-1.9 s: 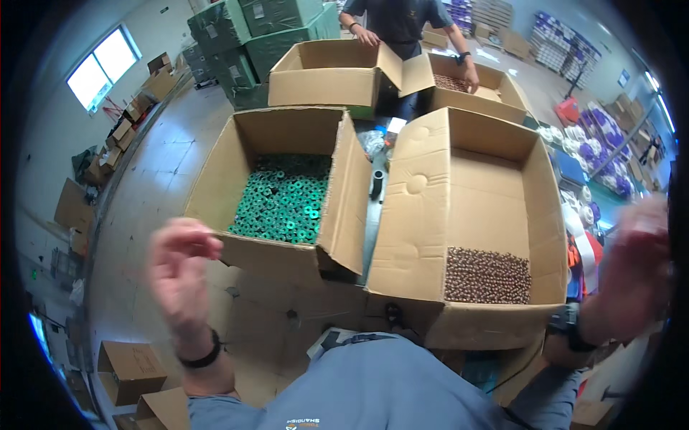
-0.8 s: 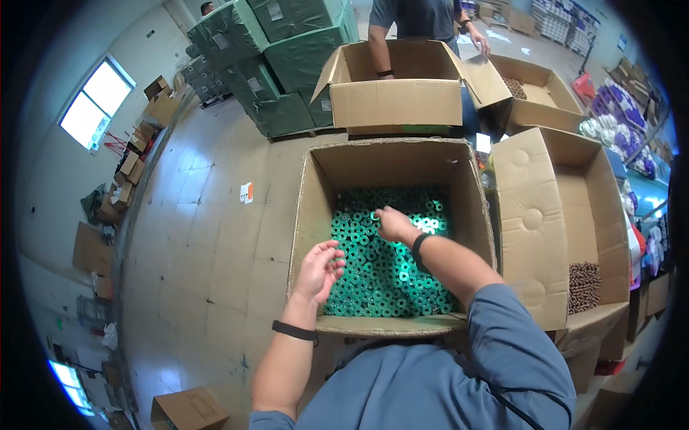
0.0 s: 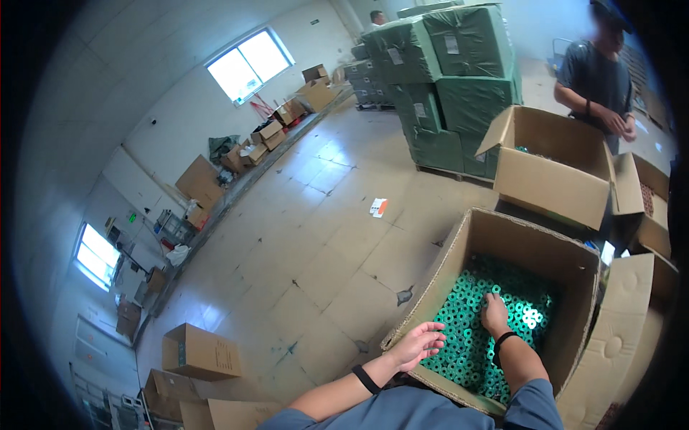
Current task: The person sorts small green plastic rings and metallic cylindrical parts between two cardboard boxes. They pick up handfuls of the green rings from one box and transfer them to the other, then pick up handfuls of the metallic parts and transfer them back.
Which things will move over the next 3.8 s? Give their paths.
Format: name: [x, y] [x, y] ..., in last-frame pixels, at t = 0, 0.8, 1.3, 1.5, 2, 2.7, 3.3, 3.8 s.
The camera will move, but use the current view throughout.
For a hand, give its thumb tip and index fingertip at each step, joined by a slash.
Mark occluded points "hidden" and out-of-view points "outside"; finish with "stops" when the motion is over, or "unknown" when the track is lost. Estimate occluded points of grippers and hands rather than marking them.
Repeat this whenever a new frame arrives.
left hand: [436, 333]/[442, 328] [424, 321]/[432, 328] [422, 321]/[431, 327] [422, 321]/[429, 326] [416, 315]/[428, 318] [423, 324]/[429, 325] [428, 323]/[437, 325] [422, 321]/[431, 326]
right hand: [486, 309]/[487, 299] [494, 260]/[495, 255] [500, 297]/[498, 288] [498, 296]/[500, 288] [432, 323]/[438, 305] [517, 294]/[526, 281] [507, 286]/[513, 281] [475, 282]/[478, 283]

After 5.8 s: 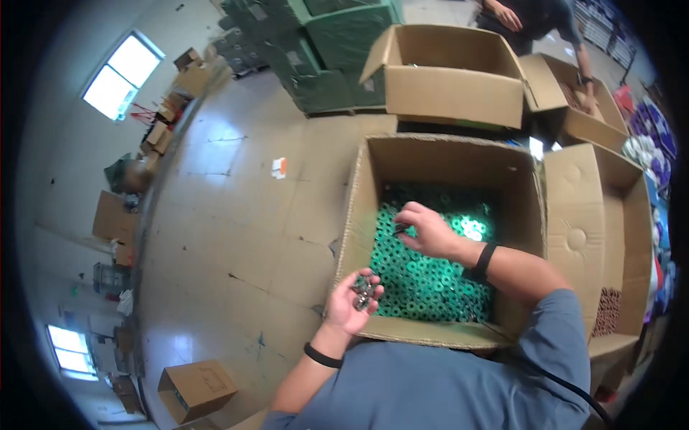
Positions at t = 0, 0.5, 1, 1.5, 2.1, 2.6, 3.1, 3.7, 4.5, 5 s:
handful of green and metal ring parts: [363, 292] [356, 292] [357, 295] [359, 292] [358, 297] [360, 291] [363, 285] [362, 288] [360, 291] [402, 346]
small green and metal ring part: hidden hidden hidden hidden hidden hidden hidden hidden [486, 213] [546, 421]
left hand: [353, 273]/[366, 273] [338, 274]/[361, 271] [338, 275]/[363, 271] [342, 272]/[369, 263] [335, 285]/[362, 272] [336, 279]/[363, 268] [344, 272]/[367, 263] [346, 277]/[362, 267] [348, 280]/[364, 267] [383, 336]/[412, 327]
right hand: [402, 237]/[402, 227] [440, 201]/[444, 193] [443, 202]/[449, 189] [389, 256]/[383, 231] [449, 203]/[449, 185] [442, 198]/[442, 183] [395, 238]/[395, 220] [432, 205]/[440, 190] [483, 226]/[487, 208] [545, 424]/[553, 410]

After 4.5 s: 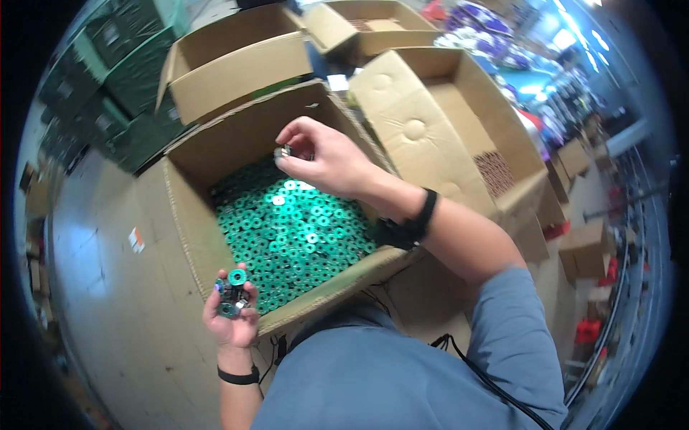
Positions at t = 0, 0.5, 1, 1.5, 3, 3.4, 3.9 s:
handful of green and metal ring parts: [231, 293] [295, 316] [448, 279] [488, 228] [515, 206] stops
small green and metal ring part: [285, 150] [516, 285] [564, 224] [554, 117] hidden hidden hidden
left hand: [215, 290]/[221, 270] [267, 318]/[284, 292] [435, 279]/[446, 255] [475, 225]/[481, 208] [508, 196]/[504, 190] [505, 197]/[501, 190] [507, 202]/[499, 194]
right hand: [287, 162]/[287, 147] [517, 287]/[513, 273] [561, 232]/[560, 222] [552, 128]/[549, 117] [520, 191]/[510, 186] [461, 158]/[451, 154] [439, 172]/[432, 170]

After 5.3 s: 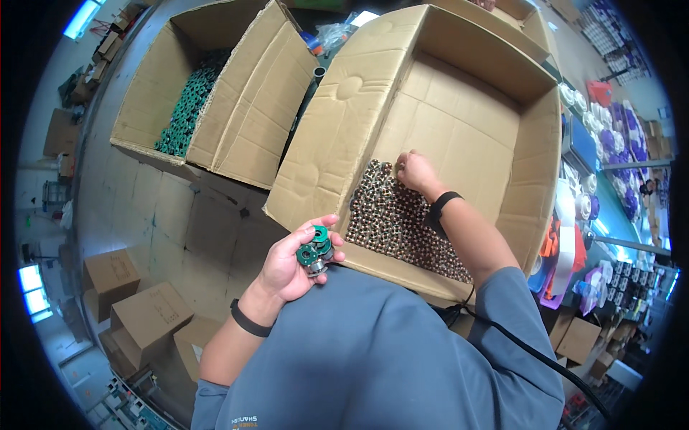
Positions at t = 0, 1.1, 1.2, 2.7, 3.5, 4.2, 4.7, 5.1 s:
handful of green and metal ring parts: [315, 252] [319, 248] [320, 246] [324, 254] [326, 255] [346, 252] [340, 238] [346, 239]
left hand: [310, 229]/[330, 221] [314, 226]/[336, 220] [315, 226]/[336, 220] [316, 231]/[336, 226] [319, 228]/[341, 223] [358, 227]/[360, 212] [339, 220]/[358, 214] [345, 223]/[358, 209]
right hand: [403, 170]/[402, 164] [399, 172]/[400, 164] [397, 169]/[398, 161] [410, 176]/[412, 169] [409, 172]/[410, 172] [367, 246]/[361, 221] [413, 178]/[418, 175] [412, 182]/[412, 173]

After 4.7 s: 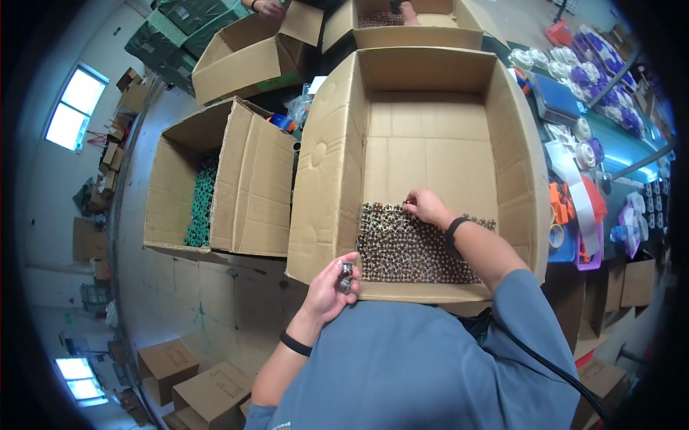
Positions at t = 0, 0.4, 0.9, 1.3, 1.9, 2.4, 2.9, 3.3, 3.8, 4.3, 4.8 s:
left hand: [338, 263]/[354, 254] [342, 264]/[353, 250] [341, 263]/[352, 251] [341, 264]/[350, 251] [327, 260]/[343, 250] [320, 255]/[352, 250] [323, 252]/[350, 247] [324, 255]/[350, 247] [326, 255]/[350, 246] stops
right hand: [406, 207]/[410, 202] [401, 211]/[400, 203] [363, 251]/[356, 240] [418, 201]/[421, 198] [372, 226]/[370, 219] [351, 280]/[339, 268] [355, 273]/[347, 267] [362, 282]/[361, 266] [386, 225]/[386, 219] [432, 208]/[425, 201] [431, 196]/[428, 188]

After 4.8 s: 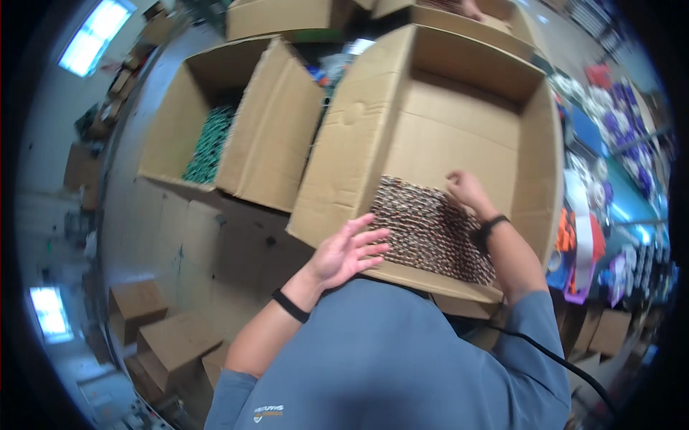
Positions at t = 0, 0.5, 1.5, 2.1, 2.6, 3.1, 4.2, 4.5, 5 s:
few green and metal ring parts: hidden hidden hidden hidden hidden hidden hidden [173, 150] [160, 155]
left hand: [350, 219]/[374, 217] [240, 232]/[260, 226] [144, 234]/[154, 227] [145, 181]/[155, 175] [158, 145]/[168, 141] [162, 143]/[171, 139] [172, 137]/[177, 139] [172, 139]/[176, 140] [160, 141]/[167, 141]
right hand: [451, 187]/[449, 179] [439, 222]/[429, 206] [239, 167]/[258, 125] [161, 75]/[164, 64] [251, 101]/[251, 90] [250, 101]/[251, 92] [257, 84]/[264, 81] [255, 88]/[255, 82] [172, 130]/[168, 123]

